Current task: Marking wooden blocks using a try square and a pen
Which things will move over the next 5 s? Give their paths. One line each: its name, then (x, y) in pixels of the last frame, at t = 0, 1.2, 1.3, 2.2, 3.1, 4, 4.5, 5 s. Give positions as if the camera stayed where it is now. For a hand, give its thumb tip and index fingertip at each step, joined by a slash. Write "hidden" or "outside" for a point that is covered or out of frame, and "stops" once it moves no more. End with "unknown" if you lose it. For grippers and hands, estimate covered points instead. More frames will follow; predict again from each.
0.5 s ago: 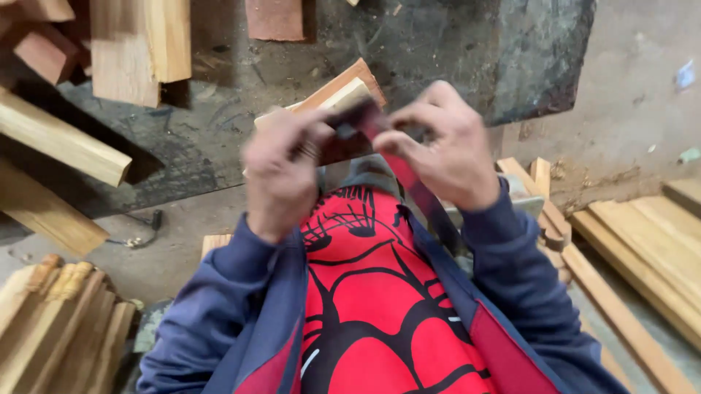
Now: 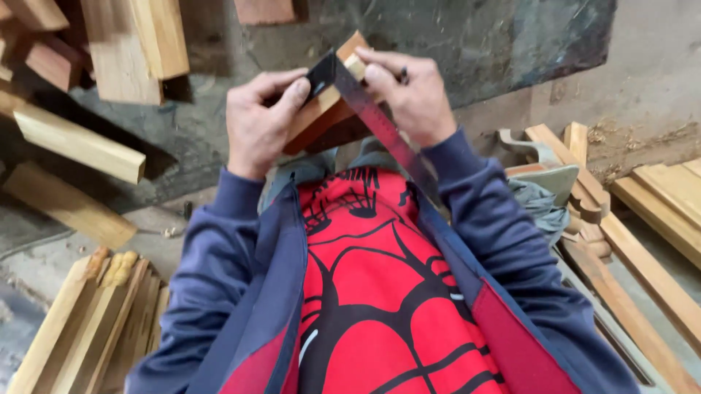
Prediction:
metal try square with black handle: (361, 105) (360, 107) (361, 109) (362, 109) (364, 109) (357, 103) (351, 104) (581, 108)
silver-blue pen: (403, 74) (409, 53) (409, 54) (405, 76) (404, 77) (384, 77) (415, 64) hidden
short pale wooden block: (323, 104) (326, 97) (328, 99) (335, 97) (336, 96) (319, 100) (314, 105) (307, 108)
left hand: (304, 84)/(304, 74) (303, 86)/(300, 68) (304, 86)/(301, 70) (304, 87)/(303, 72) (306, 86)/(306, 74) (307, 84)/(302, 69) (283, 88)/(292, 83) (331, 135)/(252, 59)
right hand: (370, 71)/(358, 54) (366, 70)/(359, 63) (363, 69)/(358, 65) (380, 70)/(373, 57) (390, 74)/(386, 64) (358, 67)/(352, 56) (380, 54)/(386, 26) (536, 181)/(516, 133)

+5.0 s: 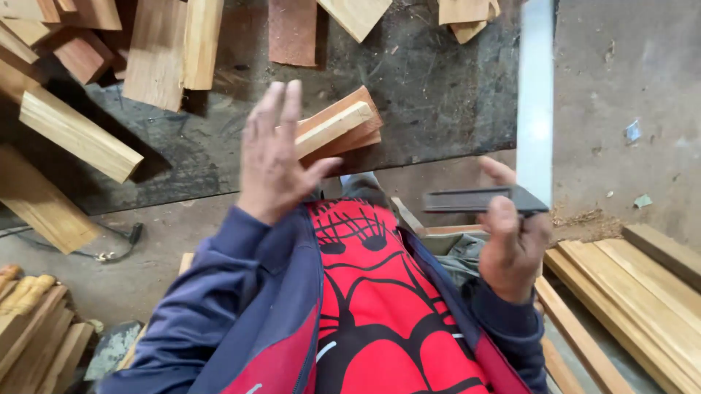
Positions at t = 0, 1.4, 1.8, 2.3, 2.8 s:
metal try square with black handle: (533, 153) (367, 111) (365, 108) stops
short pale wooden block: (326, 131) (339, 123) (340, 112) stops
left hand: (339, 158)/(294, 85) (323, 96)/(326, 89) (327, 92)/(328, 85) (328, 88)/(329, 81) (327, 91)/(327, 88)
right hand: (505, 201)/(489, 169) (381, 125)/(387, 114) (386, 124)/(387, 117) stops

